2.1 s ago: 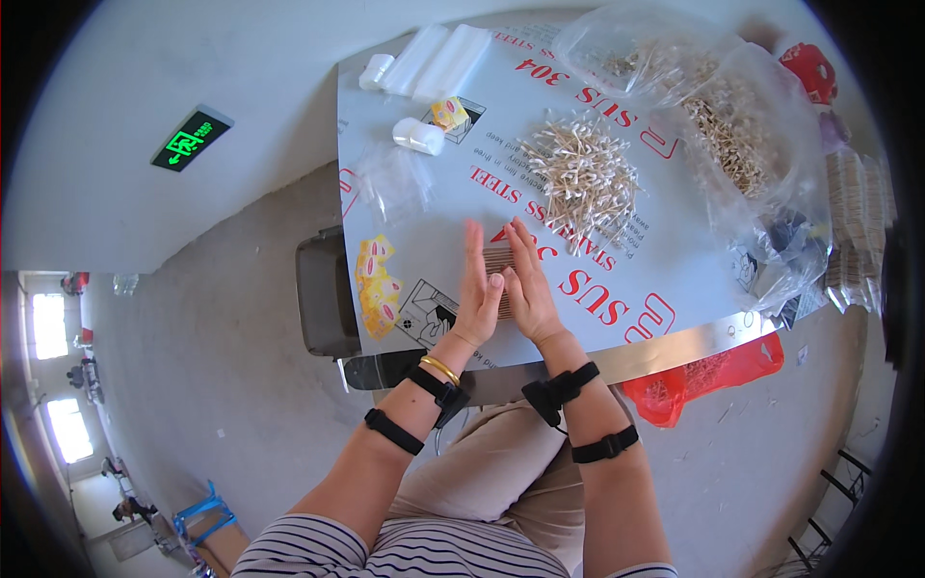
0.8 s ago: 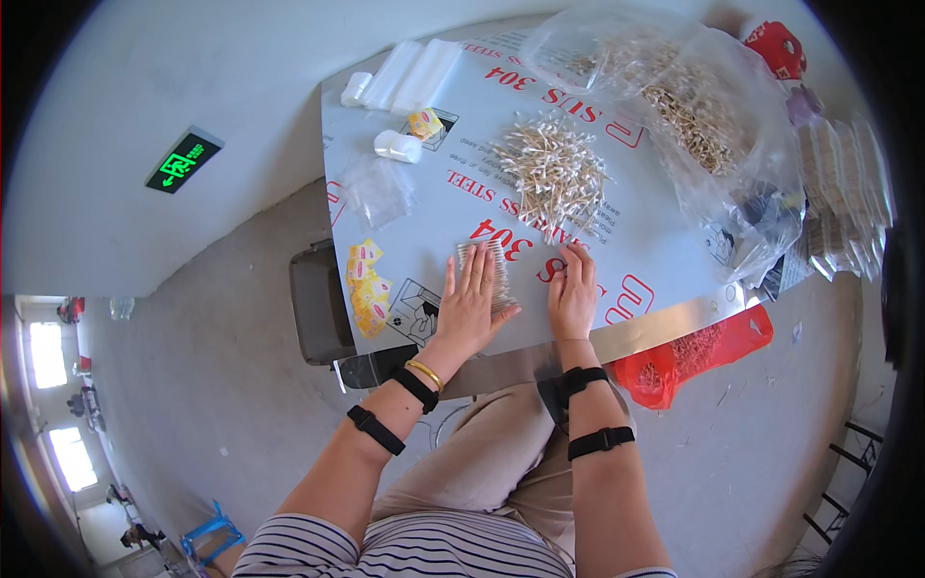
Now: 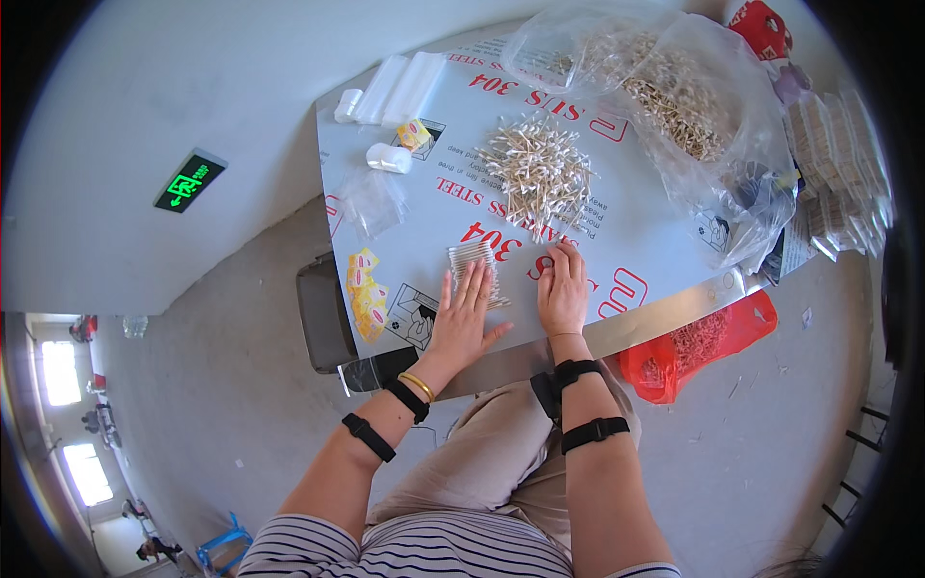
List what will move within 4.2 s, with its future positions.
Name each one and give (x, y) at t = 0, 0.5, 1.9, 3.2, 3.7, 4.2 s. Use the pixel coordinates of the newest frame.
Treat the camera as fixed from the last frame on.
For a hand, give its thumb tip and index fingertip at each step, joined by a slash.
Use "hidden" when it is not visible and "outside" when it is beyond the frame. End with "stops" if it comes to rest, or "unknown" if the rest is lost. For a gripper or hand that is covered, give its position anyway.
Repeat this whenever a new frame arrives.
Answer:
small bunch of cotton swabs: hidden hidden (480, 205) (467, 226) (456, 228) (467, 227)
left hand: (510, 326)/(485, 271) (457, 278)/(433, 241) unknown
right hand: (549, 270)/(553, 251) (550, 272)/(553, 252) (504, 200)/(496, 189) (504, 232)/(504, 231) (483, 231)/(483, 225) (465, 211)/(459, 202)

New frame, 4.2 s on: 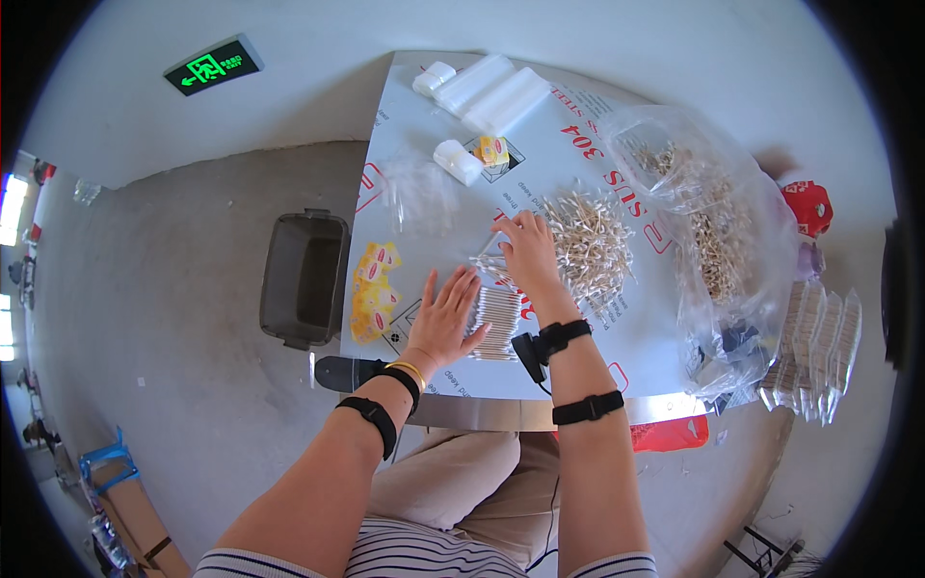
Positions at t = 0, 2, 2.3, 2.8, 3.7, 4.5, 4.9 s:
single cotton swab: hidden (528, 435) (502, 503) (486, 574) (519, 572) (512, 569) (506, 573)
left hand: (486, 324)/(474, 279) (505, 447)/(505, 427) (483, 518)/(469, 506) (456, 577)/(452, 559) (492, 575)/(491, 569) (491, 572)/(480, 562) (487, 571)/(476, 566)
right hand: (500, 247)/(500, 236) (551, 444)/(549, 433) (530, 501)/(530, 494) outside/(515, 573) (548, 577)/(535, 564) (536, 576)/(540, 567) (526, 577)/(529, 577)

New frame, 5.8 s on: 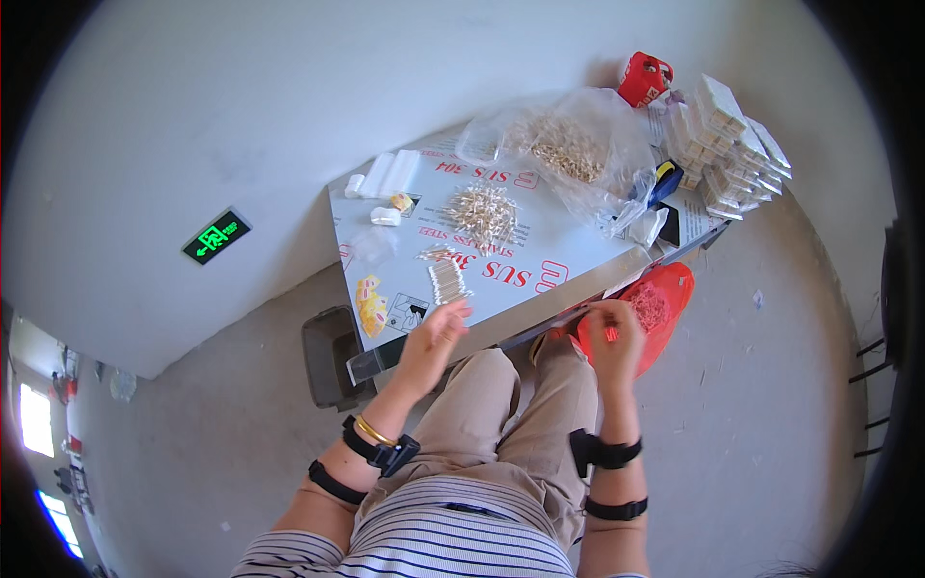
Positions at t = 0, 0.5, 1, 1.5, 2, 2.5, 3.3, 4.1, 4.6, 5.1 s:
left hand: (460, 324)/(464, 312) (426, 303)/(424, 301) (415, 266)/(413, 258) (427, 270)/(421, 267) (442, 274)/(435, 259) (458, 276)/(432, 250) (449, 264)/(421, 245) (439, 257)/(420, 235) unknown
right hand: (596, 319)/(599, 311) (662, 298)/(668, 290) (553, 277)/(549, 276) (530, 275)/(533, 273) stops

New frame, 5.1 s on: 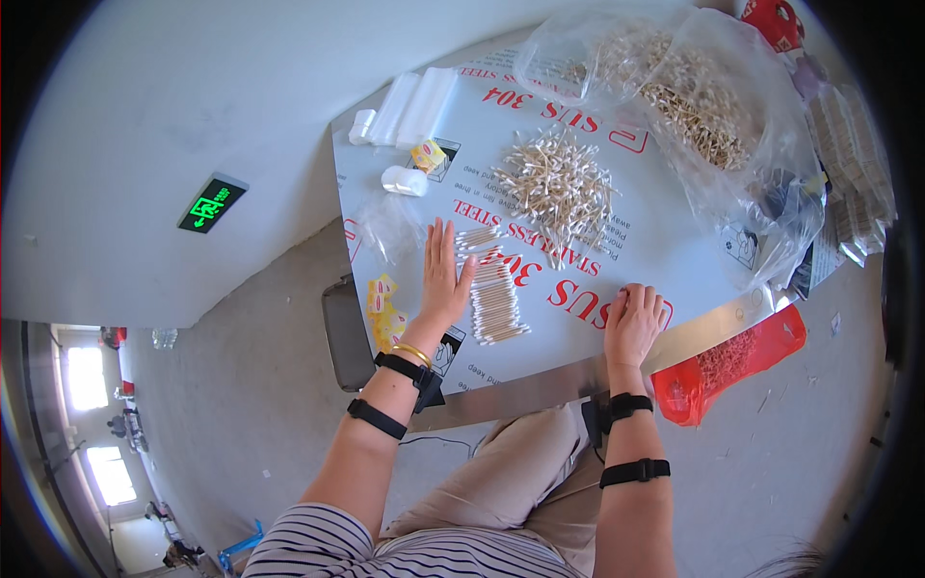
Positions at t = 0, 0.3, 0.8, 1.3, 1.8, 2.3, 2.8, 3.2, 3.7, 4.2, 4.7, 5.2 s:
single cotton swab: hidden hidden hidden (489, 254) (486, 254) (535, 340) (717, 361) hidden hidden hidden hidden hidden
left hand: (475, 258)/(448, 222) (483, 247)/(473, 215) (486, 257)/(483, 254) (486, 260)/(483, 257) (480, 261)/(475, 257) (529, 346)/(513, 336) (506, 324)/(494, 298) (477, 260)/(475, 245) (518, 259)/(516, 255) (494, 247)/(492, 236) (477, 241)/(484, 237) (550, 256)/(550, 237)

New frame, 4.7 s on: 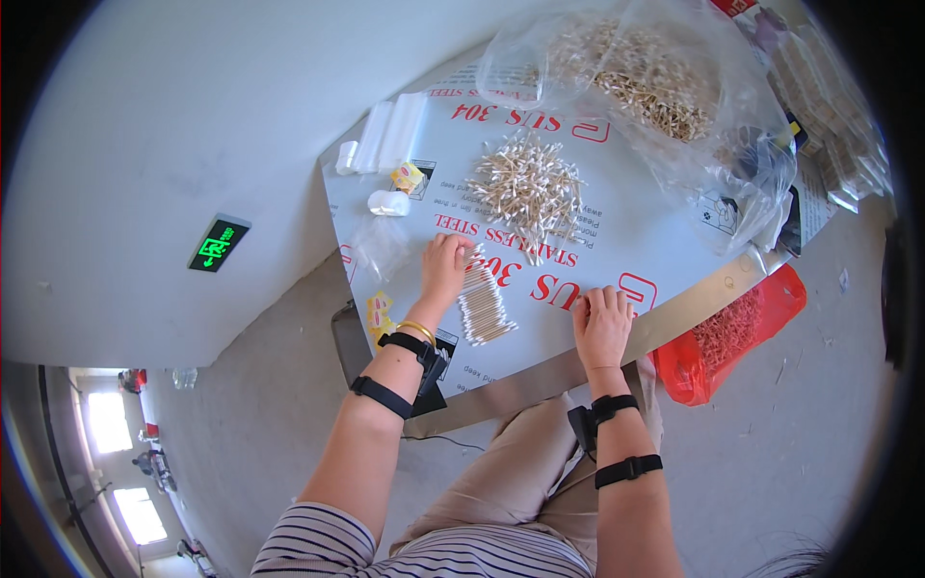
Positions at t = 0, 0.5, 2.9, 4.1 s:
single cotton swab: hidden hidden (461, 230) (657, 318)
left hand: (462, 251)/(468, 246) (530, 255)/(528, 236) (456, 237)/(454, 235) (640, 328)/(648, 308)

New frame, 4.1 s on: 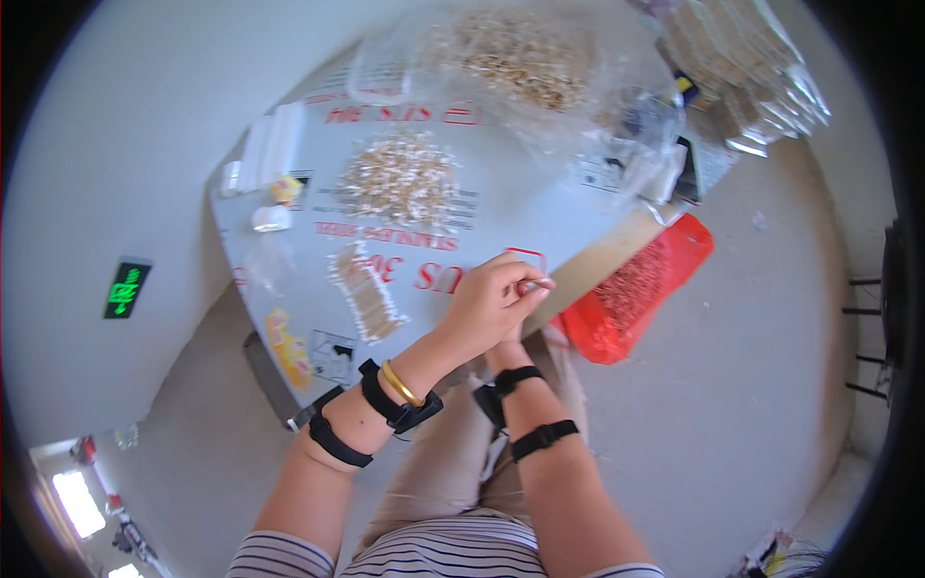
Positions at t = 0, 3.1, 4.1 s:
left hand: (522, 298)/(527, 277) (337, 237)/(331, 234) (340, 242)/(335, 240)

